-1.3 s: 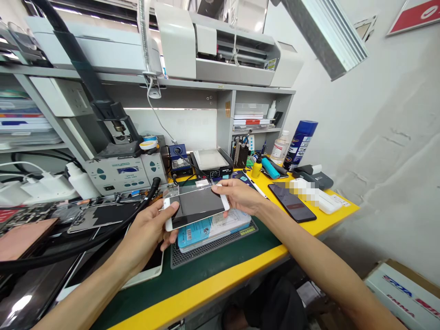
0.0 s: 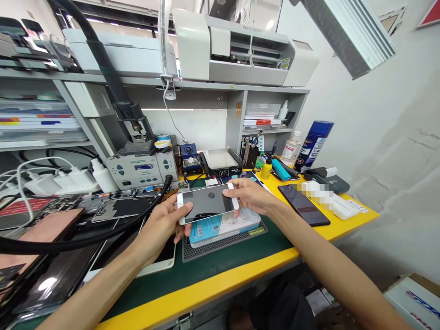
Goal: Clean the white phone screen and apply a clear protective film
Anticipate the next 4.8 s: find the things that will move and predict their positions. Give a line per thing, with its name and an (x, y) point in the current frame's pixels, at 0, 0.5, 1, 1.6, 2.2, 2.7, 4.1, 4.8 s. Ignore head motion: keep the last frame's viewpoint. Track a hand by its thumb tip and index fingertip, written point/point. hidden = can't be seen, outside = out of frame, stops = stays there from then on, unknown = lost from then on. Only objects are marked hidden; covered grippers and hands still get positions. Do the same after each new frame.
white smartphone: (208, 202) (211, 204) (212, 204) (213, 206) (213, 209) stops
small white cleaning wipe: hidden hidden hidden hidden hidden (250, 190) (232, 198) (236, 207)
left hand: (196, 202)/(196, 196) (200, 214)/(195, 211) (199, 216)/(190, 218) (197, 211)/(191, 210) (198, 210)/(193, 205) (201, 226)/(204, 205) (196, 223)/(200, 209) (196, 223)/(201, 209)
right hand: (223, 192)/(227, 192) (231, 198)/(231, 194) (230, 204)/(234, 199) (231, 205)/(231, 199) (232, 208)/(230, 196) (247, 170)/(245, 172) (231, 198)/(232, 199) (237, 211)/(238, 209)

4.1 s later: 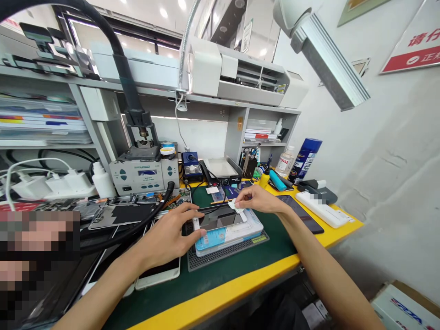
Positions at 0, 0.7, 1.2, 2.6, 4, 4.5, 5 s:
white smartphone: (220, 218) (219, 218) (219, 217) (215, 222) (206, 223) (212, 220) (214, 220)
small white cleaning wipe: (236, 206) (240, 214) (239, 208) (206, 209) (198, 217) (224, 214) (225, 213)
left hand: (204, 230)/(206, 217) (204, 230)/(206, 217) (206, 228)/(206, 217) (203, 232)/(207, 219) (199, 235)/(199, 209) (201, 234)/(199, 203) (203, 233)/(199, 203)
right hand: (236, 206)/(236, 207) (242, 219)/(242, 217) (238, 206)/(240, 208) (206, 208)/(216, 219) (202, 214)/(202, 217) (225, 212)/(228, 214) (228, 211)/(230, 215)

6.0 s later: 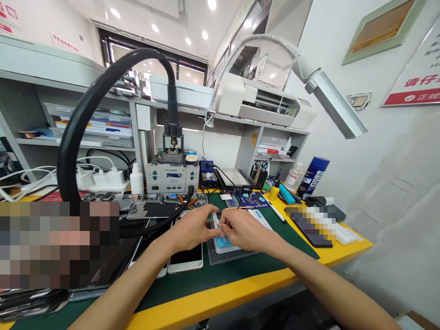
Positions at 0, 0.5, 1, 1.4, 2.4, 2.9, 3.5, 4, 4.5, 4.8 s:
small white cleaning wipe: (219, 227) (221, 231) (227, 230) (247, 225) (256, 216) (249, 208) stops
left hand: (222, 231)/(220, 213) (218, 232)/(218, 213) (219, 232)/(220, 208) (220, 232)/(220, 208) (221, 232)/(218, 209) (219, 232)/(219, 209) (227, 231)/(223, 219) (228, 231)/(227, 220) stops
right hand: (225, 227)/(229, 232) (224, 227)/(228, 234) (230, 231)/(232, 235) (250, 227)/(251, 233) (256, 216)/(261, 220) (250, 207)/(252, 211) (250, 208)/(253, 213) (251, 207)/(252, 212) (252, 209)/(251, 212) (254, 211)/(255, 214)

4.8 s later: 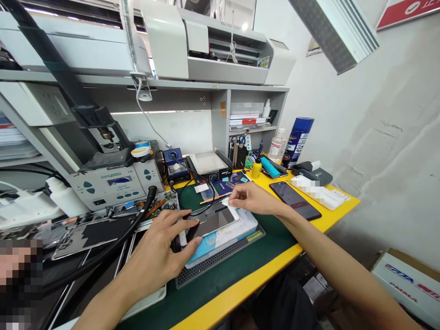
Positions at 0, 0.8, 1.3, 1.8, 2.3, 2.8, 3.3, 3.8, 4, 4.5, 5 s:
white smartphone: (210, 222) (209, 221) (206, 225) (198, 229) (199, 230) (202, 227) (205, 228) (204, 224) (205, 225) (199, 228) (196, 232)
small white cleaning wipe: (227, 202) (234, 222) (229, 223) (195, 237) (189, 246) (214, 230) (237, 221) (229, 205) (226, 201) (211, 208) (182, 217)
left hand: (199, 241)/(200, 223) (199, 239)/(199, 224) (197, 240)/(199, 223) (196, 245)/(199, 225) (186, 248)/(199, 227) (186, 248)/(198, 222) (187, 249)/(198, 223) (187, 247)/(198, 222) (187, 248)/(198, 223) (186, 245)/(185, 199) (183, 247)/(182, 198)
right hand: (230, 203)/(232, 206) (239, 227)/(237, 226) (231, 226)/(230, 226) (201, 239)/(203, 247) (195, 241)/(196, 250) (221, 231)/(218, 235) (236, 219)/(239, 223) (231, 202)/(234, 207) (227, 198)/(229, 203) (216, 205)/(215, 209) (188, 215)/(192, 223)

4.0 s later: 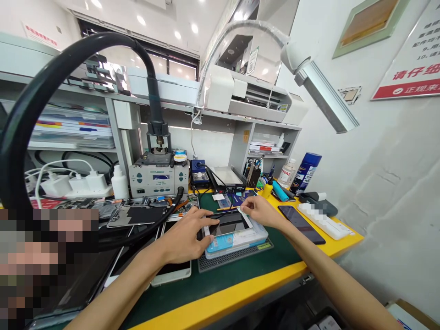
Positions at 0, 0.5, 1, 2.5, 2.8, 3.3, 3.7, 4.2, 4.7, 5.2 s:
small white cleaning wipe: (241, 210) (229, 213) (207, 214) (245, 213) (249, 220) (251, 226) (240, 227) (216, 232) (215, 232) (239, 229)
left hand: (215, 236)/(221, 222) (214, 234)/(215, 199) (212, 235)/(214, 198) (215, 236)/(214, 212) stops
right hand: (243, 208)/(244, 212) (234, 211)/(232, 215) (213, 214)/(215, 222) (245, 210)/(250, 218) (250, 218)/(254, 226) (254, 229)/(251, 231) (243, 229)/(243, 235) (218, 236)/(218, 237) (216, 237)/(217, 239) (244, 231)/(240, 229)

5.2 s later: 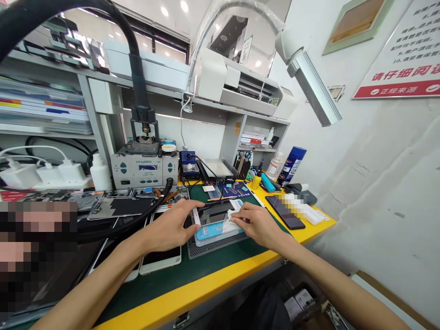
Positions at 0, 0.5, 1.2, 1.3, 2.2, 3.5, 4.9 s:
small white cleaning wipe: (229, 217) (240, 213) (238, 210) (236, 209) hidden (234, 202) (208, 221)
right hand: (234, 219)/(230, 218) (242, 217)/(238, 217) (239, 209)/(235, 210) (238, 208)/(234, 210) unknown

